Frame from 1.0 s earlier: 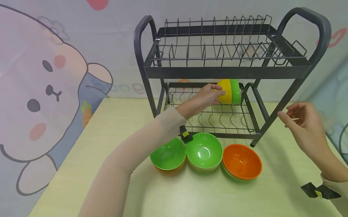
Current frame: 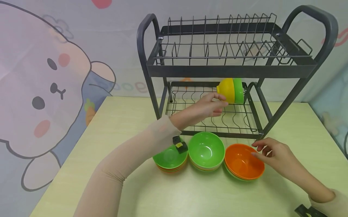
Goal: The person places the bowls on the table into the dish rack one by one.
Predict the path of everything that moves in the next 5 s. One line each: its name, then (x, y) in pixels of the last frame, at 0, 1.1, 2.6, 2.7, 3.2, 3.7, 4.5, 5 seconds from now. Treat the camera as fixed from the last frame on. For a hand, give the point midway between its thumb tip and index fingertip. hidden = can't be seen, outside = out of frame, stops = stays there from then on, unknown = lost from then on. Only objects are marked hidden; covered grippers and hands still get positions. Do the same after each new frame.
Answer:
orange plastic bowl: (245, 162) (245, 161) (248, 140) (247, 138) (247, 133) (245, 130) (237, 122) (228, 112)
left hand: (222, 103) (221, 105) (224, 115) (225, 117) (226, 122) (225, 120) (220, 114) (214, 108)
right hand: (247, 148) (247, 147) (252, 128) (253, 127) (253, 123) (251, 120) (257, 118) (276, 115)

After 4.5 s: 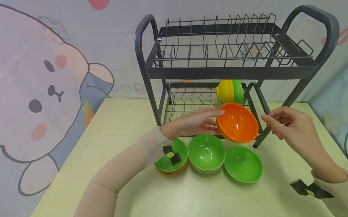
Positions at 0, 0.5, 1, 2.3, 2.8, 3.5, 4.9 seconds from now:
orange plastic bowl: (237, 123) (228, 114) (221, 108) (209, 98) (208, 95) (209, 94) (212, 93)
left hand: (220, 115) (214, 109) (209, 104) (200, 91) (200, 89) (202, 87) (207, 86)
right hand: (257, 119) (276, 116) (276, 106) (283, 99) stops

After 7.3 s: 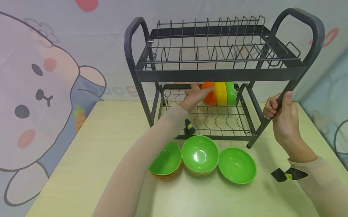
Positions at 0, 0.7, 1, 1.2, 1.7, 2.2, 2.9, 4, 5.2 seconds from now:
green plastic bowl: (237, 166) (237, 166) (237, 166) (237, 166) (237, 166) (237, 166) (237, 166) (241, 163) (238, 148)
left hand: (202, 88) (199, 88) (201, 89) (204, 91) (206, 96) (207, 105) (205, 115) (207, 127) (214, 135)
right hand: (275, 100) (264, 104) (262, 109) (265, 114) (265, 129) (253, 145) (242, 154) (246, 150) (244, 136)

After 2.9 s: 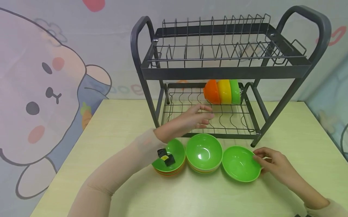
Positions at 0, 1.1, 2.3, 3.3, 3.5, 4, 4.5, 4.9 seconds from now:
green plastic bowl: (241, 164) (245, 160) (242, 145) (230, 132) (228, 128) (220, 121) (211, 111) (205, 106)
left hand: (209, 113) (211, 125) (218, 132) (213, 124) (210, 121) (203, 114) (197, 107) (193, 104)
right hand: (246, 152) (250, 149) (249, 134) (246, 130) (250, 129) (263, 124) (271, 113) (265, 106)

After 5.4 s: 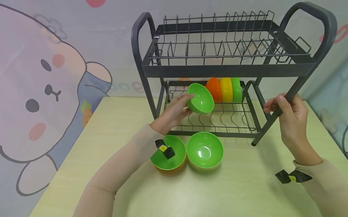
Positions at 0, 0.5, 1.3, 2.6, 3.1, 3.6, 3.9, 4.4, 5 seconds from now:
green plastic bowl: (200, 98) (198, 95) (194, 92) (197, 91) (198, 90) (199, 90) (200, 90) stops
left hand: (193, 97) (189, 93) (185, 88) (192, 85) (194, 85) (197, 84) (199, 84) (201, 85) (201, 86)
right hand: (269, 98) (278, 98) stops

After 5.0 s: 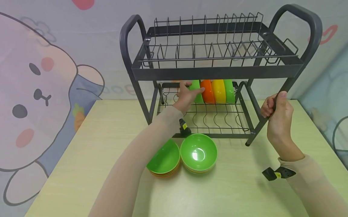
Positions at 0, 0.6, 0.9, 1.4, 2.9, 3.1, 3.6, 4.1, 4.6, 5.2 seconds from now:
left hand: (195, 87) (194, 87) (193, 88) (193, 90) (191, 105) (189, 106) (188, 112) (186, 113) stops
right hand: (270, 100) (270, 100) (269, 100) (267, 99) (217, 138) (213, 139) (208, 142) stops

